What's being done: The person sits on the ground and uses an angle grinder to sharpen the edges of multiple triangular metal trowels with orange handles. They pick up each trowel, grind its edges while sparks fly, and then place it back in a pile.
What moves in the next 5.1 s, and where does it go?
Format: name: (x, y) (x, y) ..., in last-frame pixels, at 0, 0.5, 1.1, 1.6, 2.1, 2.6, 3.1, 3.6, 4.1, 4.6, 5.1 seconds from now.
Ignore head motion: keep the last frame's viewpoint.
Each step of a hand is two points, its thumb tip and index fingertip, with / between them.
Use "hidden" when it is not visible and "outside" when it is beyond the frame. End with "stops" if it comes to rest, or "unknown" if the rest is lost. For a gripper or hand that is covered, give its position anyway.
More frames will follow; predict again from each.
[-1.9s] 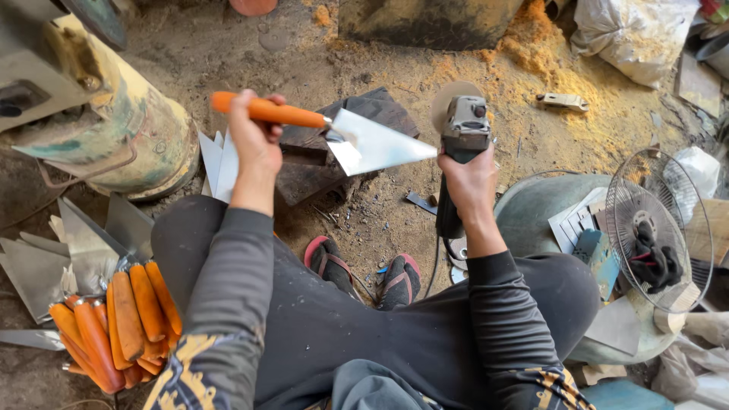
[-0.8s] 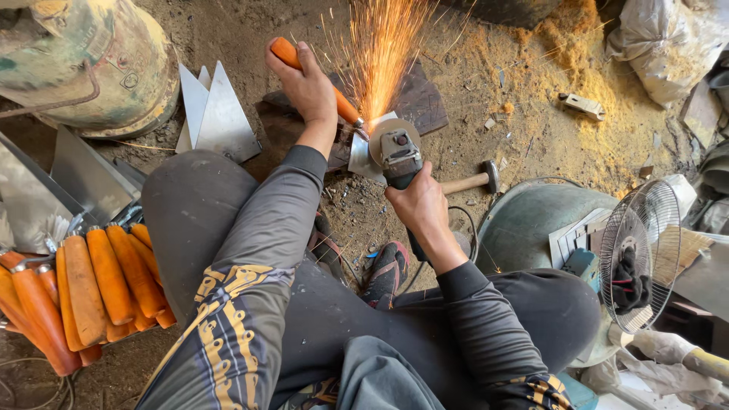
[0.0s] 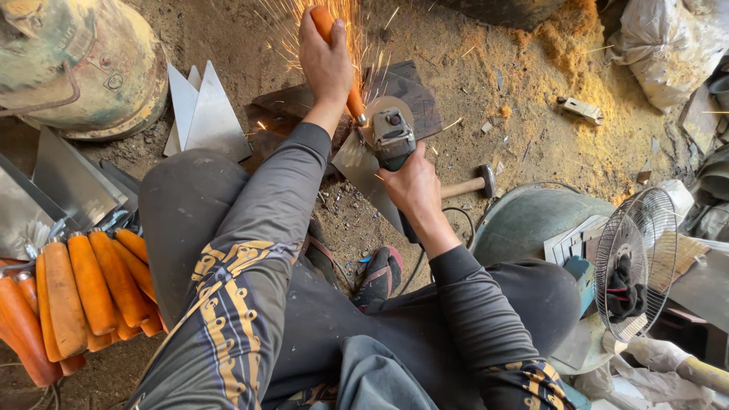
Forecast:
angle grinder: (396, 154) (400, 156) (401, 157) (403, 146) (402, 145) (410, 151) (408, 159) (402, 167) (404, 152) (410, 150) (412, 159)
left hand: (338, 17)/(311, 3) (342, 16)/outside (346, 21)/(325, 4) (341, 22)/(322, 9) (340, 25)/(320, 11) (339, 25)/(315, 7) (337, 23)/(322, 13) (336, 20)/(320, 8) (335, 24)/(321, 13) (336, 23)/(319, 10) (333, 22)/(314, 8)
right hand: (382, 170)/(414, 154) (388, 175)/(417, 156) (390, 178)/(418, 156) (391, 167)/(419, 148) (389, 169)/(416, 149) (397, 173)/(423, 157) (397, 180)/(423, 160) (395, 183)/(421, 165) (394, 173)/(421, 152) (397, 170)/(423, 152) (401, 180)/(425, 160)

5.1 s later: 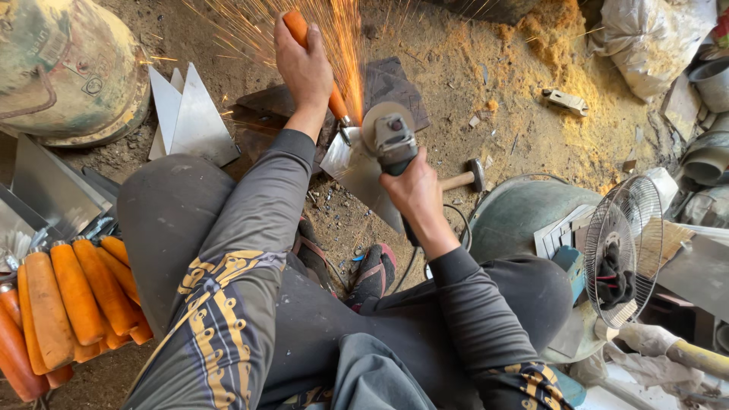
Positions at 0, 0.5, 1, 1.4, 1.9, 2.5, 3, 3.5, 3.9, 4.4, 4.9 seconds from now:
angle grinder: (398, 157) (386, 156) (380, 143) (385, 150) (379, 148) (429, 154) (449, 174) (400, 186) (406, 177) (490, 184) (457, 188)
orange-handled trowel: (346, 129) (346, 127) (346, 128) (345, 128) (343, 130) (343, 135) (353, 139) (362, 136) (367, 147) (321, 133) outside
left hand: (313, 25)/(293, 12) (317, 23)/(293, 6) (317, 24)/(293, 8) (317, 21)/(294, 6) (315, 26)/(301, 18) (310, 55)/(304, 44) (343, 176)/(319, 185) (372, 188)/(358, 192) (368, 199)/(354, 205) (273, 267)/(250, 230) outside
right hand: (388, 178)/(411, 158) (372, 175)/(401, 156) (368, 165)/(398, 143) (374, 171)/(404, 147) (370, 166)/(398, 145) (416, 167)/(444, 152) (430, 194)/(458, 176) (387, 202)/(418, 186) (395, 195)/(426, 179) (464, 189)/(477, 176) (434, 198)/(447, 180)

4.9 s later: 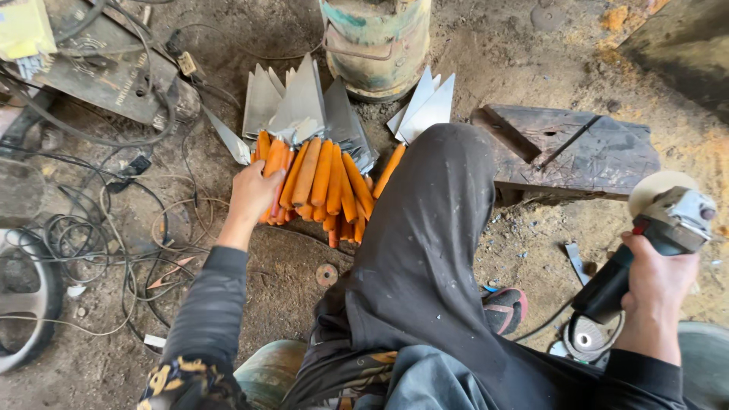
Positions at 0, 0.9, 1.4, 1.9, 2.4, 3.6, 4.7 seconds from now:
angle grinder: (657, 239) (651, 242) (643, 237) (684, 245) (636, 232) (601, 228) (605, 218)
orange-handled trowel: (287, 134) (312, 43) stops
orange-handled trowel: (426, 123) (426, 123) (413, 148) (509, 55) (564, 193) (576, 191) (577, 187)
left hand: (284, 169)/(271, 167) (420, 160)/(411, 164) (415, 171)/(406, 166) (498, 94)/(483, 91) (565, 223)/(546, 215) (579, 208)/(560, 215) (577, 206)/(558, 214)
right hand: (625, 238)/(649, 229) (626, 236)/(645, 229) (620, 232)/(641, 226) (655, 237)/(683, 228) (616, 234)/(653, 239) (586, 238)/(623, 237) (591, 226)/(629, 228)

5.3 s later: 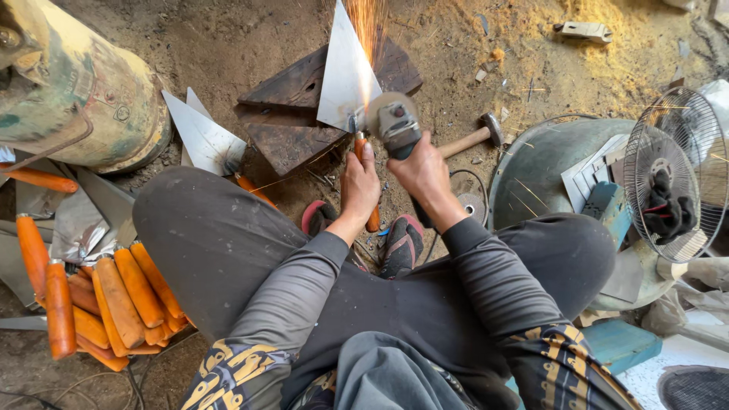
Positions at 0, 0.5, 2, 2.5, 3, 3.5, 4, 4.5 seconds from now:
angle grinder: (403, 142) (408, 145) (410, 129) (402, 139) (399, 141) (392, 152) (390, 144) (391, 145)
right hand: (394, 163)/(419, 140) (396, 165)/(424, 145) (397, 148)/(423, 132) (394, 158)/(423, 135) (393, 161)/(419, 140) (383, 169)/(411, 147) (375, 155)/(407, 138) (376, 157)/(406, 143)

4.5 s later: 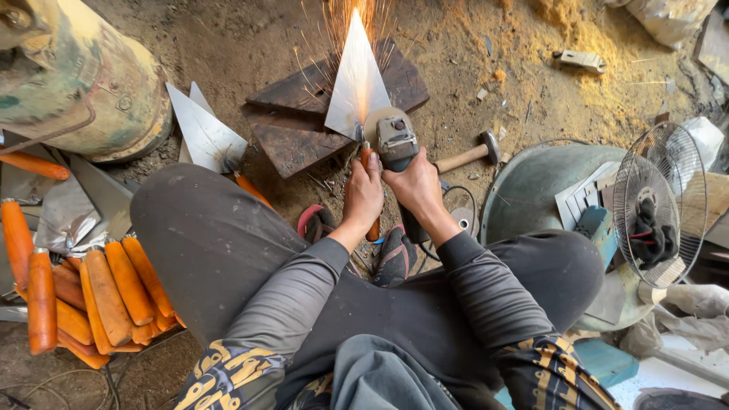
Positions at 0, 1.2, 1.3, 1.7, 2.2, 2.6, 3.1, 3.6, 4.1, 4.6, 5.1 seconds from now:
angle grinder: (399, 156) (394, 149) (393, 155) (393, 144) (402, 133) (403, 140) (413, 142) (404, 162) (473, 158) (495, 147) (440, 143)
orange-handled trowel: (363, 139) (359, 140) (358, 139) (360, 139) (362, 140) (360, 142) (360, 139) (358, 141) (365, 126) (313, 81) (355, 132)
left hand: (372, 156)/(368, 168) (367, 156)/(362, 167) (366, 155)/(362, 167) (367, 156)/(362, 168) (368, 157)/(360, 170) (369, 157)/(360, 169) (367, 157)/(361, 175) (367, 155)/(361, 173) (365, 161)/(369, 144) (251, 116)/(231, 88) (296, 69)/(299, 73)
right hand: (384, 167)/(413, 156) (382, 165)/(410, 149) (384, 171)/(412, 152) (383, 160)/(412, 142) (387, 156)/(414, 138) (395, 156)/(422, 137) (400, 165)/(426, 150) (396, 178)/(423, 163) (452, 161)/(463, 158) (471, 149)/(490, 135) (421, 156)/(449, 139)

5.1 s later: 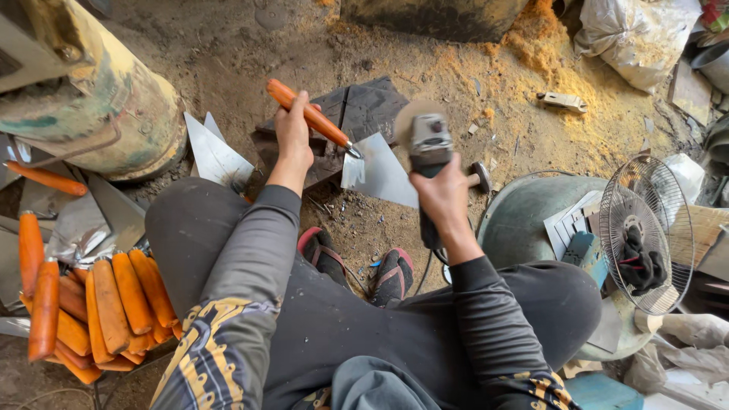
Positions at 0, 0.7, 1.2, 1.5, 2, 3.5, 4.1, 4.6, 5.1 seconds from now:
angle grinder: (432, 162) (378, 176) (375, 171) (375, 166) (370, 158) (380, 158) (386, 163) (387, 167) (378, 168)
orange-handled trowel: (353, 151) (340, 149) stops
left hand: (300, 93)/(302, 97) (276, 83)/(269, 89) (287, 69)/(285, 80) (300, 61)/(293, 72) stops
right hand: (414, 173)/(441, 158) (369, 190)/(393, 175) (367, 187)/(393, 168) (367, 184)/(391, 164) (365, 176)/(389, 157) (370, 177)/(393, 158) (376, 183)/(401, 163) (379, 187)/(403, 166) (369, 185)/(395, 167)

